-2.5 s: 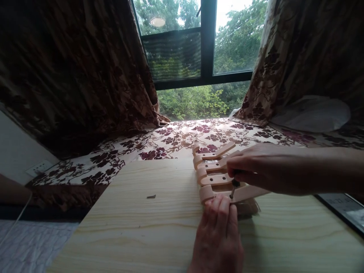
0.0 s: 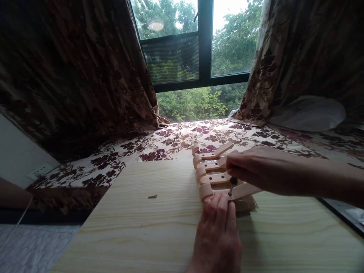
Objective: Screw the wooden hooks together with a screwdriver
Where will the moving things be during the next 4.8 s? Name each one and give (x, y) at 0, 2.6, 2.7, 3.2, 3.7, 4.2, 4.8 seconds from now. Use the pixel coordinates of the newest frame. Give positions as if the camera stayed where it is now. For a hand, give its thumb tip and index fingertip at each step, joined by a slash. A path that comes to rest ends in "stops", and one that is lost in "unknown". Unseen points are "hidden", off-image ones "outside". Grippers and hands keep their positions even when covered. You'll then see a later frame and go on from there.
right hand: (231, 171)/(240, 178) (233, 170)/(245, 177) (235, 173)/(243, 177) (232, 166)/(238, 173) (231, 165)/(234, 170) (228, 165)/(237, 173) (231, 172)/(240, 179)

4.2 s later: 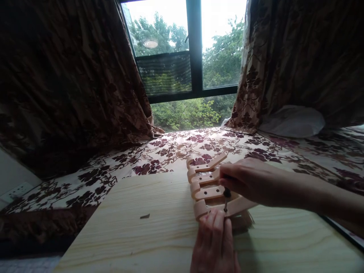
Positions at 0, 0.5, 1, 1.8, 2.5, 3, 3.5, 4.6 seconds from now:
black-handled screwdriver: (227, 193) (227, 196) (228, 196) (230, 195) (250, 190) (259, 185) (264, 196) (262, 199)
wooden hook rack: (216, 193) (215, 195) (215, 193) (216, 193) (216, 195) (221, 195) (222, 197) (222, 197)
left hand: (227, 246)/(230, 222) (226, 245)/(229, 222) (221, 225)/(227, 222) (221, 237)/(227, 222) (220, 227)/(229, 225) (225, 262)/(228, 240) (154, 221)/(152, 210) (216, 206)/(222, 205)
right hand: (222, 180)/(231, 188) (225, 187)/(234, 195) (230, 188)/(233, 195) (229, 183)/(234, 191) (255, 188)/(248, 191) (266, 191)/(261, 186) (276, 200)/(267, 196) (273, 205)/(263, 198)

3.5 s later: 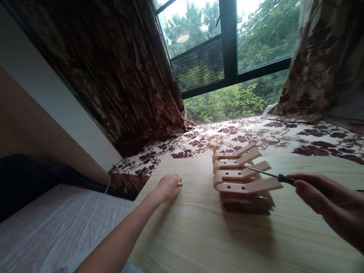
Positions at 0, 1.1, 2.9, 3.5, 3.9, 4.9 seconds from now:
black-handled screwdriver: (284, 179) (280, 181) hidden (243, 177) (242, 176) (239, 173)
wooden hook rack: (239, 177) (239, 177) (237, 175) (236, 175) (233, 174) (231, 172)
small dark screw: (243, 188) (243, 188) hidden (238, 187) (236, 185) (235, 184)
left hand: (185, 186)/(184, 179) (229, 178)/(235, 178) (229, 182)/(235, 186) (230, 183)/(234, 188) (232, 184)/(236, 190) (226, 183)/(236, 179)
right hand: (296, 183)/(289, 180) (289, 186)/(284, 182) unknown

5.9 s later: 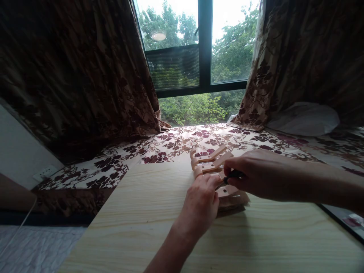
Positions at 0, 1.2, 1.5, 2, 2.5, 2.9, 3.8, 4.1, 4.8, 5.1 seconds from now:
black-handled screwdriver: (227, 179) (222, 179) (221, 179) (216, 176) (219, 177) (220, 175) (219, 175) (219, 174) (219, 181) (213, 177)
left hand: (212, 194)/(226, 183) (213, 193)/(212, 188) (214, 192)/(213, 190) (214, 192)/(213, 194) (215, 191)/(213, 192) stops
right hand: (237, 177)/(240, 183) (229, 177)/(226, 181) (230, 177)/(226, 181) (222, 175)/(225, 177) (225, 180)/(224, 178) (229, 174)/(232, 178) (222, 176)/(231, 180) (224, 174)/(227, 179) (223, 173)/(233, 177) (222, 179)/(223, 181)

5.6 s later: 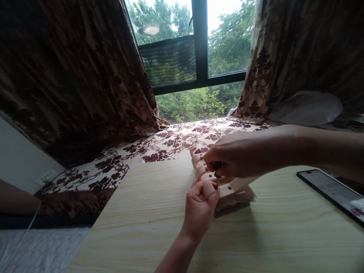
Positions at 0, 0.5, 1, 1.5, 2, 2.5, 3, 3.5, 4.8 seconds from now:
right hand: (223, 172)/(224, 176) (227, 171)/(230, 176) (224, 168)/(233, 172) (228, 172)/(232, 176) (226, 172)/(230, 177) (226, 171)/(231, 176) (226, 170)/(232, 176) (225, 173)/(224, 178) (225, 174)/(228, 177)

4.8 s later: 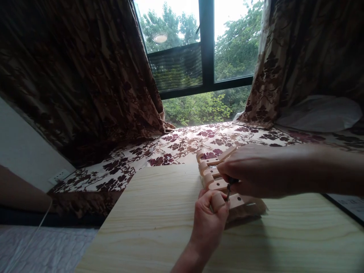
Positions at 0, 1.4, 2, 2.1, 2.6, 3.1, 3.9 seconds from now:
black-handled screwdriver: (230, 184) (226, 182) (226, 181) (229, 178) (228, 178) (230, 177) (230, 176)
left hand: (228, 201)/(228, 202) (226, 201)/(227, 201) (226, 199)/(226, 200) (226, 199)/(226, 199) (227, 204)/(225, 195) (228, 203)/(225, 198) (228, 200)/(226, 199)
right hand: (235, 183)/(239, 187) (230, 183)/(234, 187) (231, 177)/(239, 182) (228, 175)/(234, 178) (224, 183)/(227, 186) (226, 174)/(218, 169) (226, 172)/(214, 165)

